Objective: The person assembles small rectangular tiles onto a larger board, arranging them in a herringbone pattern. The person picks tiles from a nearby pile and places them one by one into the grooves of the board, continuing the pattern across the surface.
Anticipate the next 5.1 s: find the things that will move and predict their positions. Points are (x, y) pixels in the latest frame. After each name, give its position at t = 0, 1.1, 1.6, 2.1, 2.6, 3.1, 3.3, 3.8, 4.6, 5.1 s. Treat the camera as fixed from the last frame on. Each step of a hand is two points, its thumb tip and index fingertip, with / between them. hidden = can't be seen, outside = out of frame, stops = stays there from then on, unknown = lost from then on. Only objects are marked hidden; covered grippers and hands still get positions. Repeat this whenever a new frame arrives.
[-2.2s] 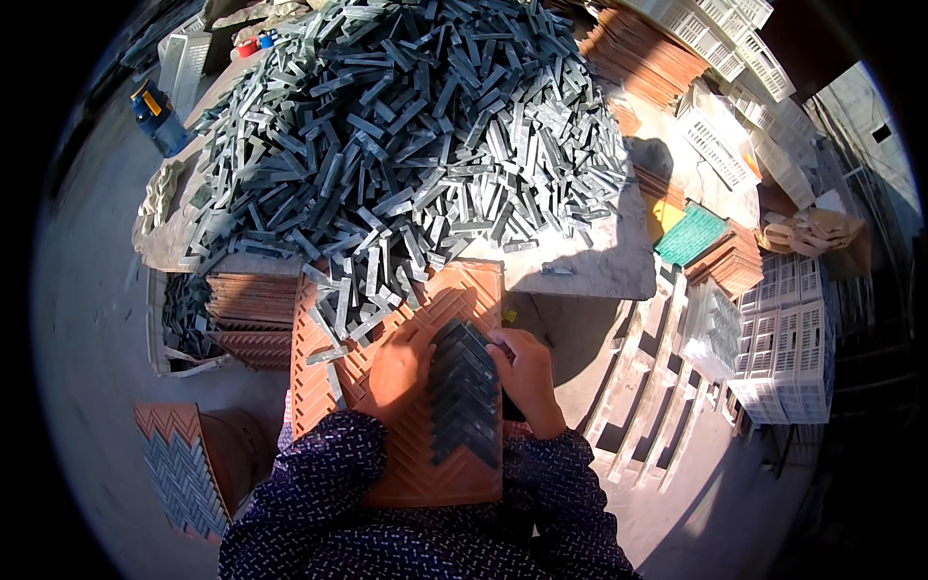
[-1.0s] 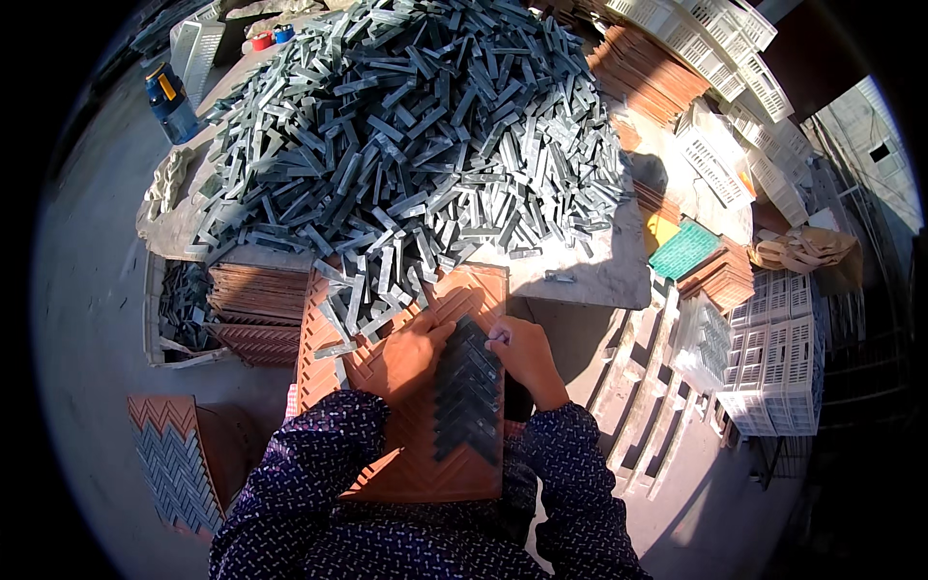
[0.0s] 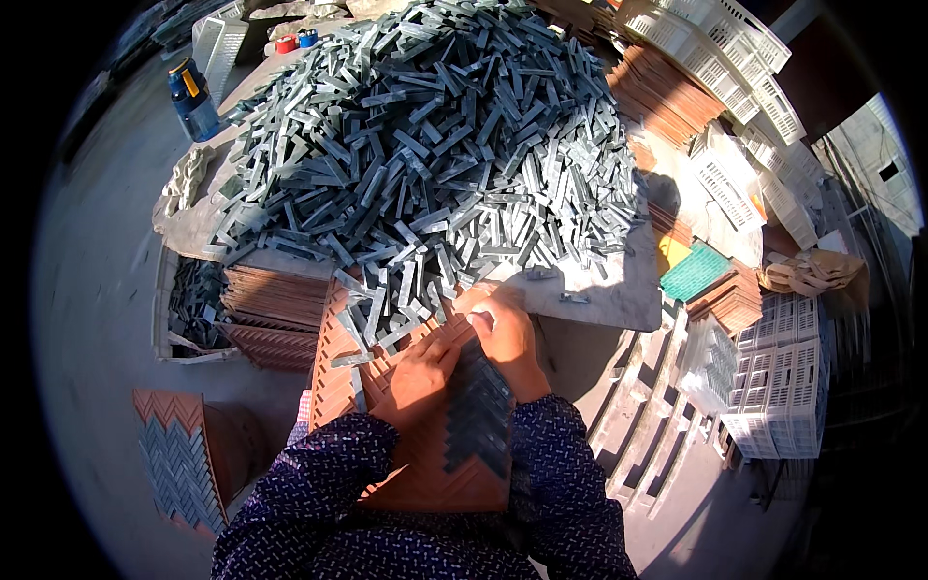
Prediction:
gray rectangular tile: hidden (499, 344) (494, 336) (493, 332) (496, 331) (496, 332) (499, 336) (507, 327) (490, 330) (484, 325)
left hand: (444, 370)/(455, 346) (454, 346)/(459, 328) (462, 340)/(466, 321) (403, 384)/(403, 369) (388, 401)/(390, 388) (393, 405)/(396, 393) (393, 404)/(395, 392) (391, 405)/(394, 393) (409, 413)/(413, 401) (448, 362)/(452, 348)
right hand: (468, 321)/(475, 310) (506, 356)/(511, 346) (502, 351)/(508, 340) (499, 343)/(508, 340) (502, 345)/(512, 337) (506, 340)/(510, 336) (506, 347)/(510, 341) (499, 327)/(504, 321) (492, 325)/(493, 318) (488, 324)/(487, 306)

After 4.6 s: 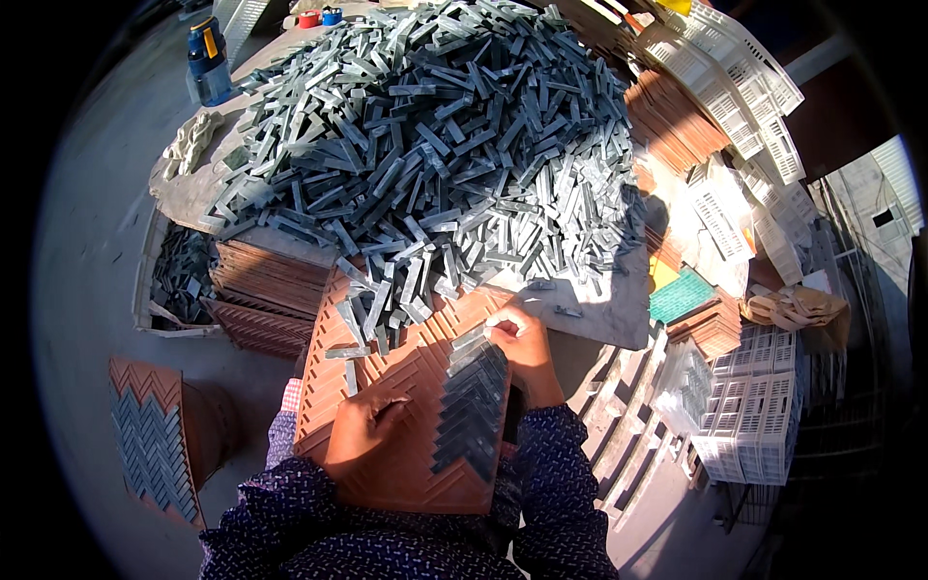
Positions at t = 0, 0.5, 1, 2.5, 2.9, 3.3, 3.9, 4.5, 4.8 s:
left hand: (398, 411)/(402, 398) (441, 362)/(446, 348) (447, 347)/(456, 335) (452, 363)/(459, 346) (412, 402)/(420, 388) (412, 418)/(419, 406) (414, 424)/(423, 415) (422, 422)/(426, 414) (429, 394)/(434, 383)
right hand: (485, 329)/(487, 322) (481, 327)/(482, 310) (475, 305)/(480, 287) (498, 341)/(507, 338) (491, 330)/(500, 324) (495, 332)/(499, 323) (476, 301)/(482, 293) (479, 301)/(473, 295) (497, 304)/(487, 292)

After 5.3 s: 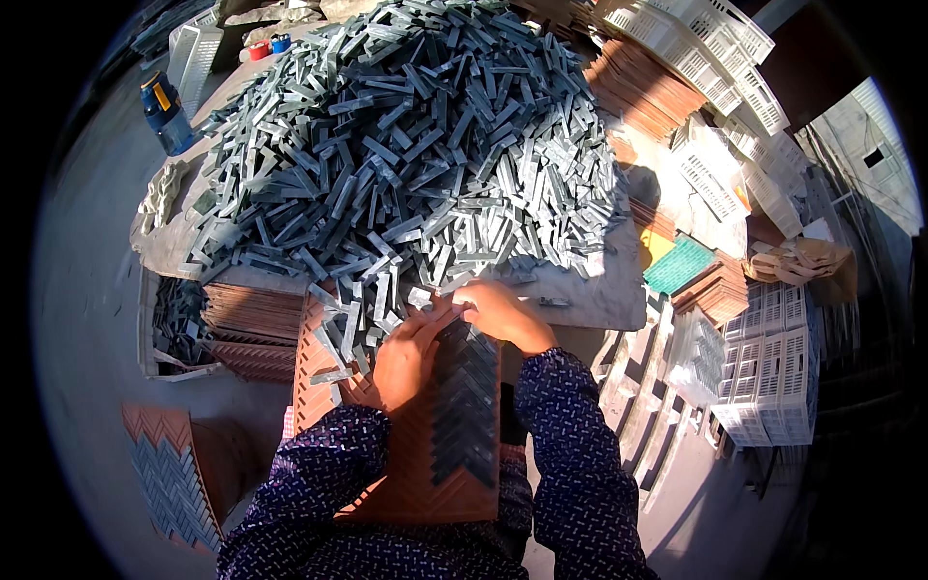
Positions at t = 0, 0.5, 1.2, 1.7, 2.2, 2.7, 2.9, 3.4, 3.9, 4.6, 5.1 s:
gray rectangular tile: (335, 394) (335, 394) (335, 394) (335, 394) (335, 394) (335, 394) (335, 394) (340, 405) (345, 414) (367, 451) (378, 465)
gray rectangular tile: hidden hidden (408, 320) (417, 410) (408, 468) stops
gray rectangular tile: hidden hidden hidden hidden hidden hidden hidden (406, 331) (400, 425) (426, 437) (421, 456)
left hand: (436, 343)/(440, 327) (432, 348)/(434, 331) (354, 364)/(335, 338) (380, 365)/(358, 350) (372, 375)/(357, 354) (304, 407)/(296, 390) (318, 408)/(311, 392) (356, 416)/(338, 398) (344, 428)/(338, 409) (366, 466)/(360, 450) (377, 482)/(372, 466)
right hand: (464, 315)/(461, 307) (468, 314)/(460, 300) (411, 331)/(418, 311) (437, 424)/(443, 415) (452, 368)/(450, 348) (456, 323)/(451, 320) (456, 321)/(451, 317) (402, 345)/(410, 327) (420, 429)/(417, 421) (433, 451)/(437, 431) (426, 468)/(426, 450)

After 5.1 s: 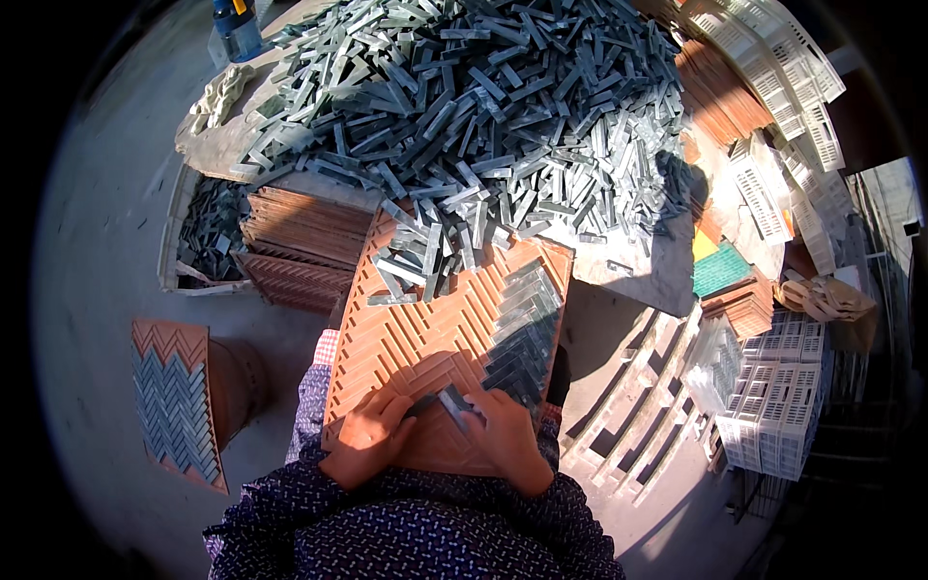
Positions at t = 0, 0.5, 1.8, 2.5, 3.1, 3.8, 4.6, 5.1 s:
gray rectangular tile: (454, 412) (452, 430) (445, 445) (469, 434) (462, 427) (457, 421) hidden hidden
left hand: (410, 423)/(409, 405) (402, 426)/(404, 407) (413, 424)/(415, 406) (411, 424)/(412, 407) (410, 424)/(410, 407) (408, 425)/(408, 409) (424, 418)/(420, 398) (427, 270)/(411, 254)
right hand: (463, 415)/(467, 396) (447, 423)/(441, 394) (491, 395)/(498, 379) (463, 441)/(472, 425) (458, 434)/(466, 423) (483, 423)/(491, 412) (462, 345)/(467, 335) (436, 297)/(453, 288)

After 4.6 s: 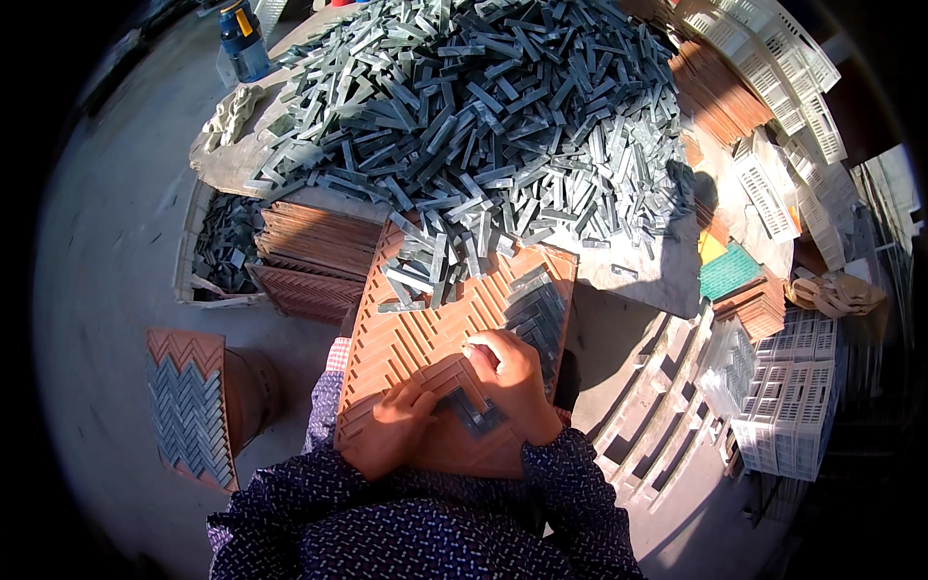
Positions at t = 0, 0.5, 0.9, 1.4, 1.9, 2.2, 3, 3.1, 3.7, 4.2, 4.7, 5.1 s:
gray rectangular tile: (400, 306) (400, 306) (400, 306) (400, 306) (400, 306) (400, 306) (400, 306) (400, 306) (400, 306) (387, 303) (436, 377) (442, 374)
gray rectangular tile: (410, 278) (417, 268) (448, 335) (427, 391) (441, 392) (440, 393) (446, 389) (445, 389) hidden hidden hidden hidden
gray rectangular tile: hidden (457, 288) (477, 394) (470, 393) (468, 391) (470, 392) hidden hidden hidden hidden hidden hidden
gray rectangular tile: hidden hidden hidden hidden hidden hidden hidden hidden hidden (462, 285) (475, 380) (473, 376)
left hand: (434, 421)/(431, 401) (436, 278)/(421, 262) (441, 345)/(439, 332) (419, 404)/(422, 383) (424, 405)/(426, 394) (424, 414)/(426, 394) (426, 409)/(430, 391) (426, 408)/(429, 391) (428, 400)/(432, 389) (394, 322)/(392, 298) (432, 394)/(431, 379) (430, 392)/(434, 378)
right hand: (470, 349)/(475, 339) (447, 304)/(462, 295) (478, 406)/(486, 392) (472, 408)/(477, 396) (466, 404)/(471, 378) (469, 406)/(472, 383) (478, 374)/(478, 355) (481, 363)/(481, 346) (464, 358)/(462, 344) (450, 300)/(463, 286) (480, 396)/(486, 380) (479, 384)/(482, 374)

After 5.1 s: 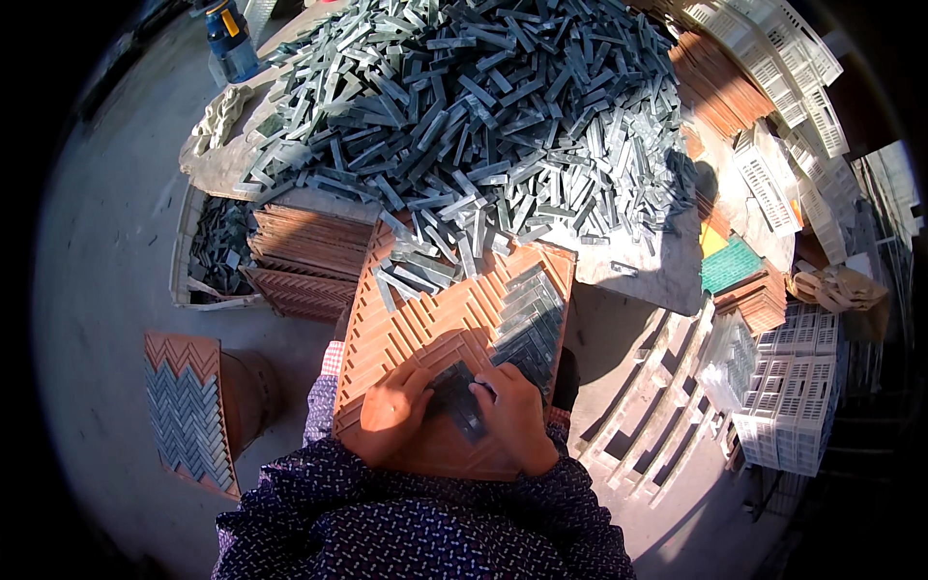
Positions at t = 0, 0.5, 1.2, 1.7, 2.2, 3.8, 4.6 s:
gray rectangular tile: hidden (407, 279) (411, 272) (415, 273) (433, 354) (439, 366) (449, 363)
gray rectangular tile: (467, 257) (467, 257) (467, 257) (467, 257) (467, 257) (471, 265) (484, 338)
left hand: (427, 394)/(430, 381) (421, 376)/(425, 364) (402, 300)/(413, 281) (395, 295)/(412, 276) (413, 362)/(413, 352) (428, 380)/(425, 363) (430, 380)/(431, 364)
right hand: (477, 386)/(479, 376) (447, 353)/(448, 341) (483, 368)/(490, 355) (479, 374)/(479, 357) (475, 373)/(477, 354) (478, 295)/(485, 276) (490, 351)/(488, 328)

